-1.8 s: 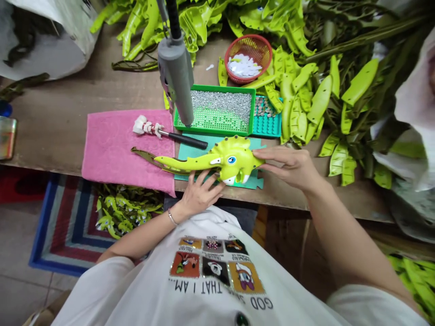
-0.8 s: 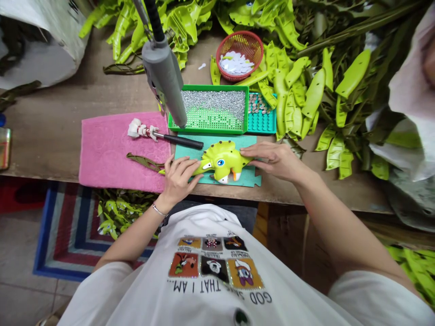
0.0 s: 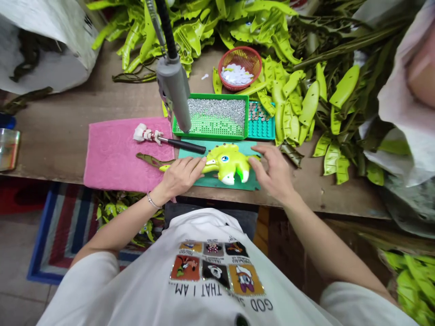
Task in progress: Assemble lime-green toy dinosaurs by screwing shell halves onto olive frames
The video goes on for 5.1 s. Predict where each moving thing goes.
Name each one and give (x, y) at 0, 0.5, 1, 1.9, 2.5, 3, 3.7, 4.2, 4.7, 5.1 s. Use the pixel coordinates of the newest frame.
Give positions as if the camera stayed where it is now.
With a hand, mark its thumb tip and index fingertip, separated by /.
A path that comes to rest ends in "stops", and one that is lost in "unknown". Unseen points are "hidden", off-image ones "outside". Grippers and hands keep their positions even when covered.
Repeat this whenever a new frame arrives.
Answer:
lime-green toy dinosaur body: (223, 163) (212, 155) (198, 153) (214, 174) (221, 174) (214, 170) (219, 168) (214, 169) (216, 167) (212, 173)
olive plastic frame: hidden hidden hidden hidden hidden hidden hidden (365, 106) (316, 142) (302, 141)
left hand: (202, 173)/(207, 160) (198, 166)/(197, 151) (177, 161)/(179, 150) (186, 186)/(191, 181) (213, 179)/(211, 179) (201, 173)/(208, 162) (203, 175)/(213, 161) (223, 189)/(230, 156) (221, 182)/(230, 157) (226, 194)/(224, 164)
right hand: (245, 161)/(248, 155) (227, 167)/(226, 164) (201, 156)/(198, 155) (223, 167)/(218, 157) (242, 159)/(236, 157) (237, 156)/(232, 163) (349, 126)/(345, 122) (362, 108)/(362, 120) (245, 156)/(248, 157) (244, 158)/(232, 164)

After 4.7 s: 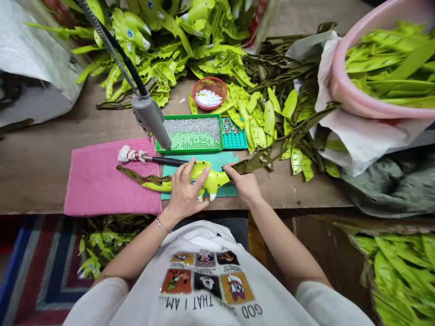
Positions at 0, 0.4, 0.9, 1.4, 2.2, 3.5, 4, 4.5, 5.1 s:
lime-green toy dinosaur body: (198, 179) (195, 185) (193, 183) (193, 184) (163, 181) (157, 185) (162, 180) (160, 181) (156, 180)
olive plastic frame: (275, 149) (264, 149) (261, 156) (257, 166) (225, 171) (207, 184) (221, 175) (220, 173) (221, 168)
left hand: (206, 192)/(209, 169) (211, 203)/(205, 176) (207, 199)/(203, 175) (206, 201)/(203, 176) (177, 191)/(172, 178) (174, 193)/(170, 186) (204, 195)/(207, 176) (196, 184)/(203, 173) (196, 184)/(199, 172)
right hand: (223, 166)/(226, 167) (221, 168)/(213, 174) (220, 171)/(213, 179) (212, 185)/(212, 180) (267, 164)/(264, 156) (190, 193)/(189, 189) (291, 95)/(280, 96) (430, 58)/(411, 55) (286, 129)/(289, 114)

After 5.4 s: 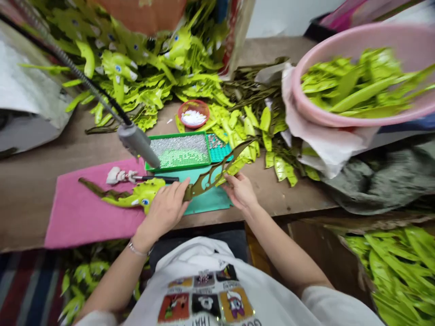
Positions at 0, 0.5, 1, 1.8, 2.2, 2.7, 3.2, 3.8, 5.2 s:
olive plastic frame: (214, 174) (218, 182) (219, 183) (213, 189) (211, 189) (199, 195) (207, 191) (210, 193) (211, 186)
small lime-green shell half: (232, 170) (216, 190) (215, 191) (212, 193) (212, 191) (201, 198) hidden hidden hidden
small lime-green shell half: hidden (269, 161) (269, 161) (269, 161) (272, 164) (217, 198) (200, 201) (200, 203) (206, 195)
left hand: (187, 198)/(189, 181) (195, 211)/(193, 185) (196, 209)/(195, 185) (189, 203)/(195, 188) (190, 205)/(194, 188) (218, 211)/(219, 215) (185, 205)/(194, 187) (201, 191)/(196, 201) (184, 204)/(193, 191)
right hand: (222, 176)/(225, 171) (200, 205)/(204, 185) (198, 206)/(202, 193) (248, 176)/(248, 171) (274, 172)/(274, 164) (212, 199)/(219, 181) (208, 203)/(199, 199) (205, 206)/(198, 202) (219, 188)/(228, 182)

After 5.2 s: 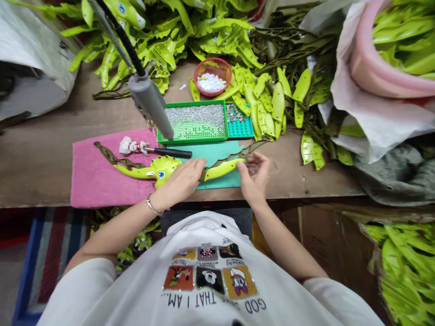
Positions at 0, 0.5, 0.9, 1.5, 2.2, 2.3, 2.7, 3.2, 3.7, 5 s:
lime-green toy dinosaur body: (162, 172) (156, 156) (156, 170) (198, 173) stops
olive plastic frame: (228, 160) (228, 162) (225, 173) (245, 161) (259, 154) stops
small lime-green shell half: (223, 168) (231, 162) (226, 175) (253, 155) (246, 162) stops
left hand: (196, 177)/(206, 165) (207, 163)/(210, 152) (180, 186)/(196, 162) (177, 180)/(187, 162) (199, 141)/(198, 132) (197, 132)/(194, 125) (189, 123)/(195, 119) (183, 167)/(187, 160) (178, 174)/(188, 170) (159, 187)/(173, 175)
right hand: (237, 163)/(246, 157) (210, 166)/(205, 166) (206, 183)/(198, 177) (239, 173)/(228, 162) (197, 124)/(197, 129) (199, 121)/(195, 125) (199, 127)/(193, 129) (209, 160)/(207, 161) (210, 164)/(205, 164) (185, 176)/(183, 174)

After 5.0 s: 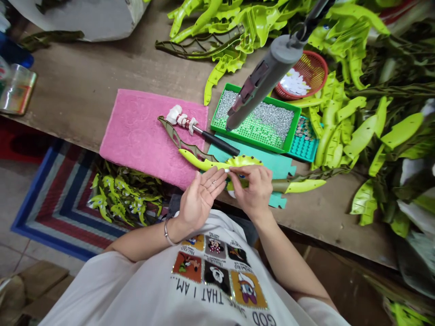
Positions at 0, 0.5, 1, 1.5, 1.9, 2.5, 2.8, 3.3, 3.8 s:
lime-green toy dinosaur body: (235, 168) (235, 168) (235, 168) (235, 168) (235, 168) (235, 168) (235, 168) (245, 176) (241, 173)
left hand: (198, 172)/(215, 165) (193, 174)/(211, 168) (181, 170)/(198, 160) (214, 182)/(220, 168) (211, 180)/(209, 171) (212, 194)/(195, 150) (199, 183)/(182, 143) (180, 154)/(175, 144) (196, 165)/(187, 154)
right hand: (232, 173)/(234, 172) (214, 181)/(212, 181) (214, 166)/(213, 167) (221, 183)/(226, 183) (239, 194)/(243, 195) (214, 190)/(216, 183) (199, 179)/(205, 171) (188, 152)/(189, 150) (236, 138)/(261, 125)

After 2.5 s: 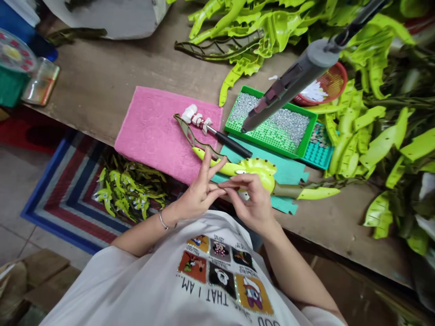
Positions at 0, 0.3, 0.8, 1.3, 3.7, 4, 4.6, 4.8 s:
grey electric screwdriver: (291, 83) (291, 83) (291, 83) (291, 83) (291, 162) (283, 164) (348, 178) (337, 184)
left hand: (227, 193)/(213, 148) (215, 181)/(200, 141) (194, 151)/(189, 142) (210, 164)/(201, 153) unknown
right hand: (228, 189)/(232, 182) (214, 178)/(221, 170) (203, 150)/(204, 148) (257, 139)/(287, 127) (240, 159)/(251, 146) (233, 160)/(241, 152) (263, 166)/(272, 154) (264, 172)/(277, 161)

